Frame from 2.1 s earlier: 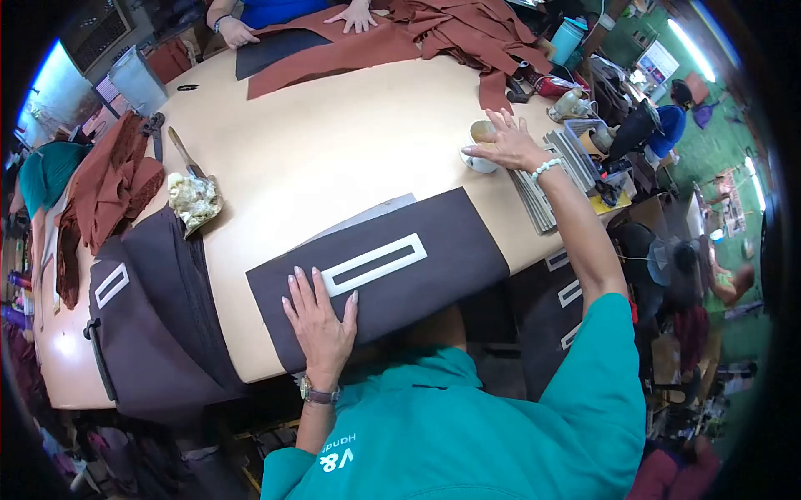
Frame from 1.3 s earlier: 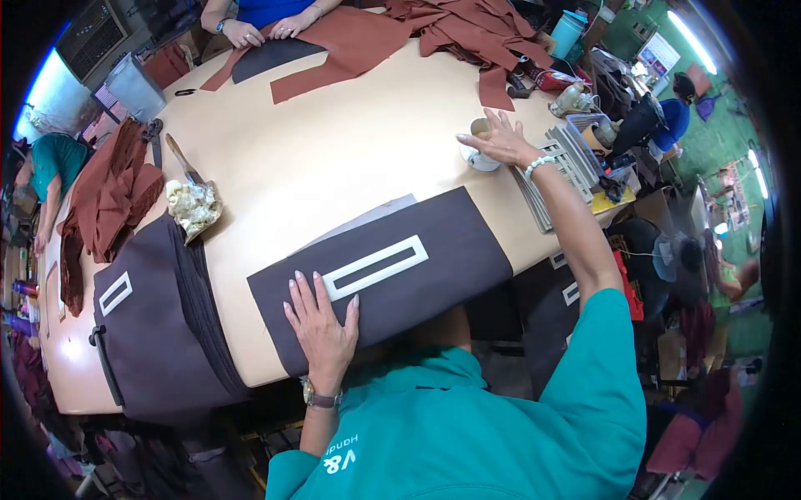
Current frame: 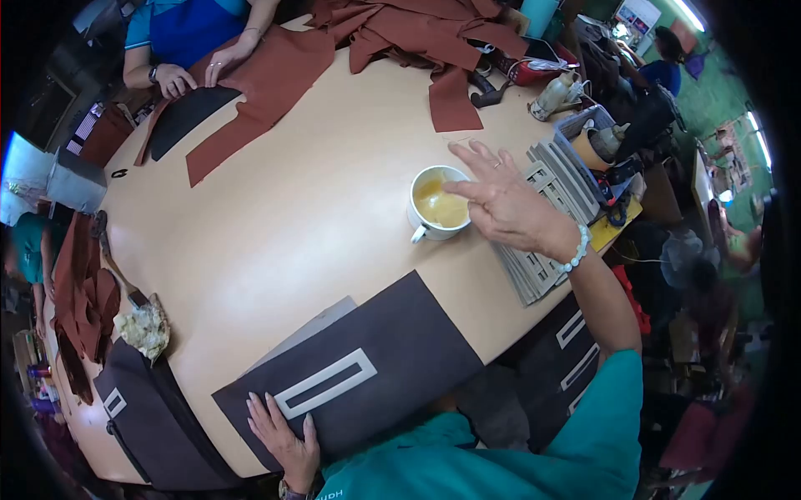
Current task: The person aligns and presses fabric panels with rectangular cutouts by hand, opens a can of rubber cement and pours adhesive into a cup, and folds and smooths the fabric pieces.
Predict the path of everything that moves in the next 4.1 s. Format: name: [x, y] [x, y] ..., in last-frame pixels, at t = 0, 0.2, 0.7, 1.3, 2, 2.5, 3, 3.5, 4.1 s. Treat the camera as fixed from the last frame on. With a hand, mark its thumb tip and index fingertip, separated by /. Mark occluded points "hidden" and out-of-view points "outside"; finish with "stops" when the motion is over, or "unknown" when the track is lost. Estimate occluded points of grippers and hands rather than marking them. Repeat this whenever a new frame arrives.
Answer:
left hand: [307, 420]/[265, 397] [308, 419]/[265, 396] [307, 418]/[265, 396] [303, 418]/[265, 399] [305, 420]/[262, 402] [297, 426]/[250, 411] [303, 426]/[253, 411] stops
right hand: [473, 209]/[452, 185] [440, 240]/[442, 199] [455, 194]/[457, 153] [446, 351]/[410, 326] [383, 382]/[363, 355] [375, 377]/[358, 351] [345, 397]/[316, 375] [413, 251]/[450, 195] [453, 206]/[457, 191]

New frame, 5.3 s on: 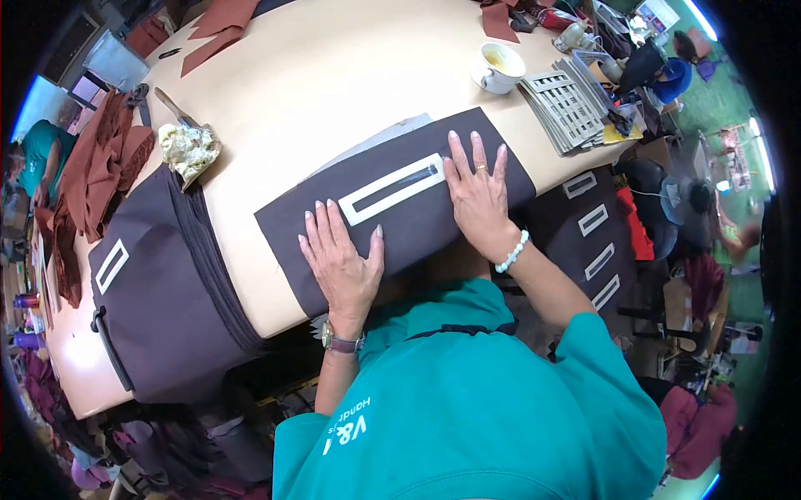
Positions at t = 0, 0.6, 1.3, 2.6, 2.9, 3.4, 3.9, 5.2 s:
left hand: [375, 231]/[329, 202] [355, 234]/[313, 206] [346, 240]/[306, 210] [350, 243]/[312, 204] [350, 242]/[311, 205] [348, 243]/[310, 206] [349, 242]/[313, 207] [338, 246]/[292, 217]
right hand: [456, 188]/[448, 155] [445, 193]/[424, 160] [399, 213]/[384, 179] [465, 68]/[489, 67] [508, 49]/[511, 48] [467, 200]/[434, 179] [433, 215]/[414, 196] [375, 230]/[351, 200]

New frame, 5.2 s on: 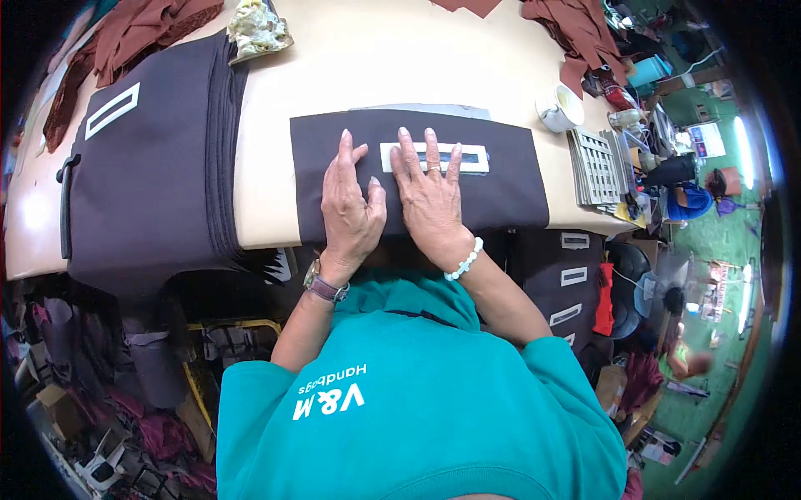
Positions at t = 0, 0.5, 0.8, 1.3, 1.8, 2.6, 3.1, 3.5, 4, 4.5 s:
dark fabric panel with white rectangular frame: [419, 177] [419, 177] [419, 177] [419, 177] [419, 177] [428, 180] [419, 141] [444, 2] [449, 40] [423, 149]
left hand: [369, 183]/[344, 131] [371, 184]/[348, 130] [371, 184]/[351, 130] [371, 183]/[354, 130] [374, 184]/[358, 130] [317, 186]/[310, 187] [279, 27]/[273, 6] unknown
right hand: [404, 187]/[396, 149] [424, 193]/[396, 158] [413, 174]/[414, 139] [396, 177]/[390, 140] [421, 194]/[393, 169] [550, 194]/[561, 172] [588, 131]/[585, 103] outside [599, 87]/[624, 69] [543, 160]/[572, 131]

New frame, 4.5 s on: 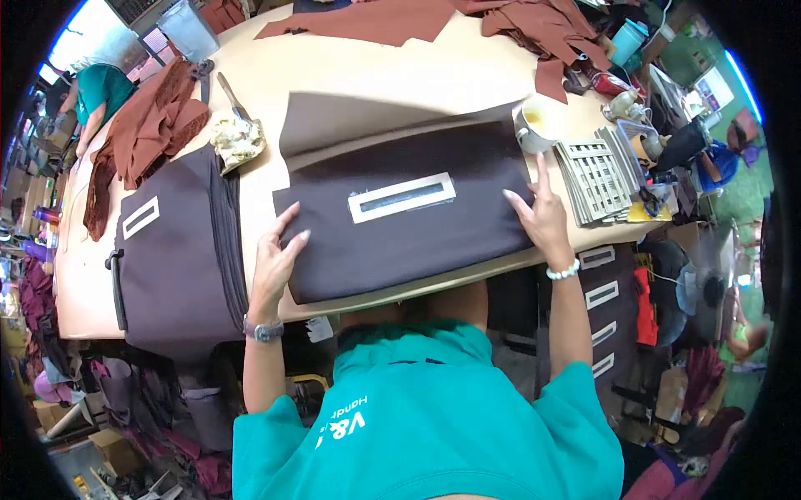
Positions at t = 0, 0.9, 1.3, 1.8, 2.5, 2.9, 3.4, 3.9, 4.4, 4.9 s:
dark fabric panel with white rectangular frame: [403, 212] [388, 133] [394, 128] [393, 129] [398, 127] [397, 124] [399, 129] [398, 123] [413, 132] [409, 120]
left hand: [305, 240]/[301, 210] [303, 108]/[300, 90] [306, 94]/[304, 79] [309, 90]/[308, 78] [311, 77]/[318, 67] [311, 77]/[316, 62] [314, 76]/[313, 69] [406, 132]/[403, 106] [406, 135]/[405, 107] [495, 182]/[501, 167]
right hand: [519, 194]/[541, 153] [486, 93]/[504, 56] [488, 81]/[512, 55] [486, 72]/[511, 53] [491, 67]/[517, 54] [494, 71]/[517, 59] [492, 71]/[516, 60] [444, 68]/[468, 48] [482, 191]/[513, 161] [516, 188]/[543, 156]

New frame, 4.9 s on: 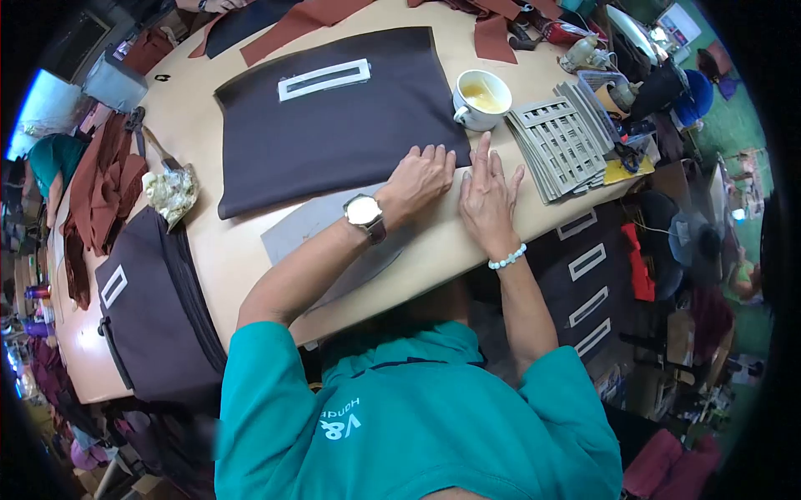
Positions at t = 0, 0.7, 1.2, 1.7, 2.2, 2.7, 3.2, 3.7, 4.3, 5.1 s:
dark fabric panel with white rectangular frame: [335, 125] [342, 123] [361, 176] [390, 222] [397, 230] [481, 239] [577, 285] [582, 267] [580, 268] [562, 287]
left hand: [439, 175]/[444, 156] [337, 170]/[342, 148] [252, 275]/[255, 248] [306, 348]/[306, 323] [330, 360]/[319, 313] [401, 322]/[397, 285] [542, 311]/[548, 285] [576, 307]/[599, 281] [547, 303]/[556, 276] [551, 336]/[549, 328]
right hand: [463, 177]/[489, 135] [484, 164]/[489, 127] [517, 210]/[529, 177] [541, 247]/[577, 222] [517, 252]/[557, 247] [583, 275]/[607, 277] [630, 298]/[647, 306] [644, 288]/[653, 295] [641, 271]/[655, 273] [628, 275]/[653, 276]

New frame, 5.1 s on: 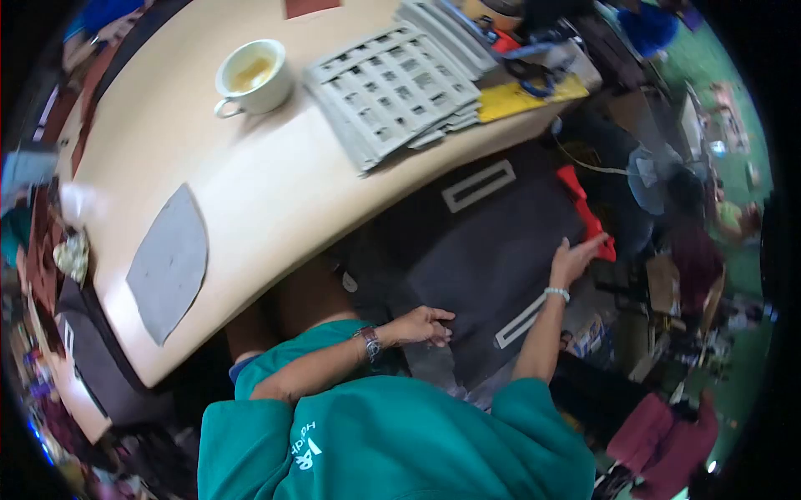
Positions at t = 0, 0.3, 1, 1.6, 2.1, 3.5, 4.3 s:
dark fabric panel with white rectangular frame: [482, 256] [456, 255] stops
glue-crusted holder with wooden-handled brush: [71, 255] [71, 255] [71, 255] [71, 255] [71, 255] [90, 285] [87, 287]
left hand: [449, 330]/[453, 316] [413, 323]/[420, 298] [119, 303]/[117, 287] [182, 347]/[149, 323] [180, 344]/[151, 321] [103, 296]/[70, 295] [104, 292]/[70, 299]
right hand: [566, 237]/[605, 235] [466, 204]/[531, 185] [214, 242]/[208, 191] [113, 240]/[90, 206] [85, 268]/[58, 236] [99, 260]/[77, 247] [102, 289]/[86, 287]

